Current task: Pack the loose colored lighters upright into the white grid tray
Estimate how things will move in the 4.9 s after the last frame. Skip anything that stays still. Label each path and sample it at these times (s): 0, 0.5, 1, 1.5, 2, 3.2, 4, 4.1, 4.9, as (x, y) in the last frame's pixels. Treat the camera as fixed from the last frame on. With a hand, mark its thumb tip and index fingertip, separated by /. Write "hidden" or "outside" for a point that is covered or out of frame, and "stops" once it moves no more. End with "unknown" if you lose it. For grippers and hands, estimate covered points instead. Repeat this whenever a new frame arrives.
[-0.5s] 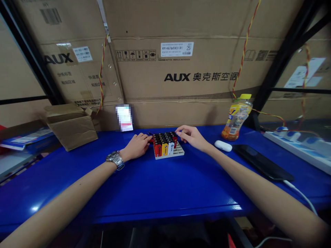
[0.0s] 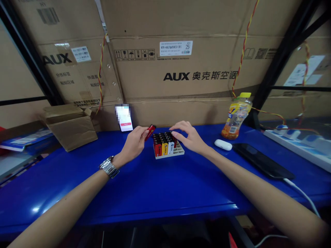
white grid tray: (170, 152) (170, 152) (170, 152) (170, 152) (170, 152) (169, 153) (186, 150) (186, 149) (164, 145)
red lighter: (150, 132) (180, 126) (188, 130) (186, 131) (176, 142) (169, 138) stops
red lighter: hidden hidden hidden hidden hidden hidden (166, 141) (164, 142) (152, 132)
left hand: (148, 131)/(151, 131) (151, 132)/(154, 133) (153, 142)/(151, 149) (152, 143)/(150, 149) (151, 144)/(150, 147) (146, 145)/(151, 140) (159, 151)/(163, 142) (159, 150)/(163, 140) (144, 133)/(148, 139)
right hand: (172, 132)/(169, 131) (185, 117)/(178, 120) (187, 119)/(188, 132) (185, 120)/(182, 130) (175, 135)/(173, 135) (177, 159)/(171, 128) (198, 153)/(184, 130) (197, 152)/(184, 130) (171, 148)/(169, 128)

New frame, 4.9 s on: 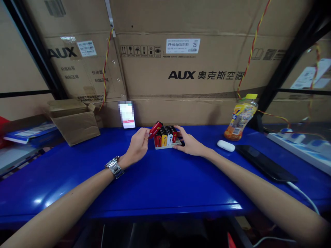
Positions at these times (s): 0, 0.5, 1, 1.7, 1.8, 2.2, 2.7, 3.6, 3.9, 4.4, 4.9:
red lighter: (155, 130) (168, 141) (190, 134) (189, 138) (188, 137) (176, 137) (175, 137) (171, 158) (169, 154) (179, 131) (174, 138)
left hand: (148, 130)/(151, 136) (164, 143)/(165, 149) (167, 149)/(166, 154) (168, 151)/(167, 156) (168, 152)/(167, 155) (168, 153)/(167, 156) (168, 154)/(167, 157) (165, 154)/(167, 156) (165, 153)/(167, 155) (164, 151)/(168, 149) (165, 153)/(167, 151)
right hand: (173, 147)/(172, 127) (171, 141)/(164, 133) (188, 131)/(188, 131) (190, 129)/(188, 138) (188, 127)/(185, 136) (178, 132)/(178, 132) (178, 132)/(176, 131) (177, 156)/(169, 155) (172, 154)/(167, 154) (179, 132)/(179, 133) (175, 138)/(176, 138)

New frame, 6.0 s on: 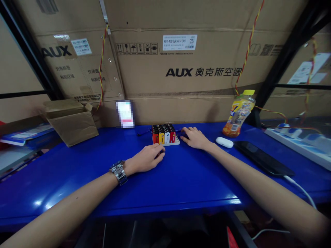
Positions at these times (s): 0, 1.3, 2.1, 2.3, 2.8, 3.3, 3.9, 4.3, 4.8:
blue lighter: (183, 132) (191, 128) (186, 129) (181, 129) (175, 128) (174, 129) hidden hidden hidden
right hand: (181, 136)/(182, 132) (188, 121)/(188, 127) (187, 121)/(180, 129) (177, 128)/(179, 128) (174, 128)/(174, 128) (173, 128)/(176, 131) (179, 132)/(179, 130) (182, 124)/(184, 123) (179, 128)/(178, 125)

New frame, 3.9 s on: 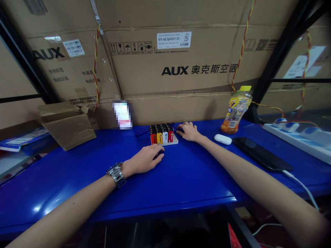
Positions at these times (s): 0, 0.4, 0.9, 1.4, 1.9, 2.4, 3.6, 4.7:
blue lighter: (179, 130) (181, 125) (179, 125) (184, 123) (187, 123) (177, 128) (177, 129) hidden
right hand: (177, 131)/(178, 129) (180, 123)/(182, 122) (177, 127)/(176, 124) (181, 120)/(181, 121) (189, 114)/(184, 123) (174, 122)/(176, 124) (178, 123)/(176, 123) (173, 126)/(173, 121)

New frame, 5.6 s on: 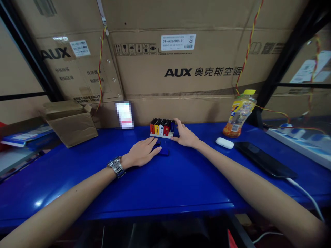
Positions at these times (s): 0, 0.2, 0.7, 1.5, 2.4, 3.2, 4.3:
blue lighter: (163, 152) (163, 152) (168, 144) (176, 130) (183, 130) (175, 124) (177, 136)
right hand: (173, 136)/(173, 122) (172, 134)/(174, 129) (167, 146)/(170, 145) (171, 133)/(171, 132) (184, 123)/(180, 131) (177, 122)/(176, 121) (182, 136)/(178, 130)

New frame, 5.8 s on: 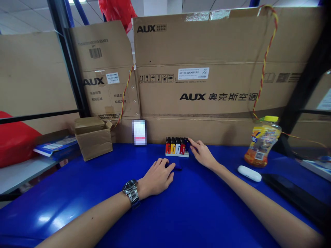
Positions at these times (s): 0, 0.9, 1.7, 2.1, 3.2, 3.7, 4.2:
blue lighter: (176, 169) (183, 165) (192, 156) (198, 155) (190, 148) stops
left hand: (174, 173)/(176, 165) (174, 173)/(178, 162) (175, 174)/(176, 165) (175, 174)/(176, 165) (176, 174)/(178, 168) (174, 172)/(174, 165) (168, 169)/(162, 169)
right hand: (192, 146)/(187, 139) (181, 165)/(182, 162) (185, 153)/(185, 153) (194, 144)/(194, 154) (193, 145)/(192, 145) (193, 148)/(191, 142) (194, 151)/(191, 142)

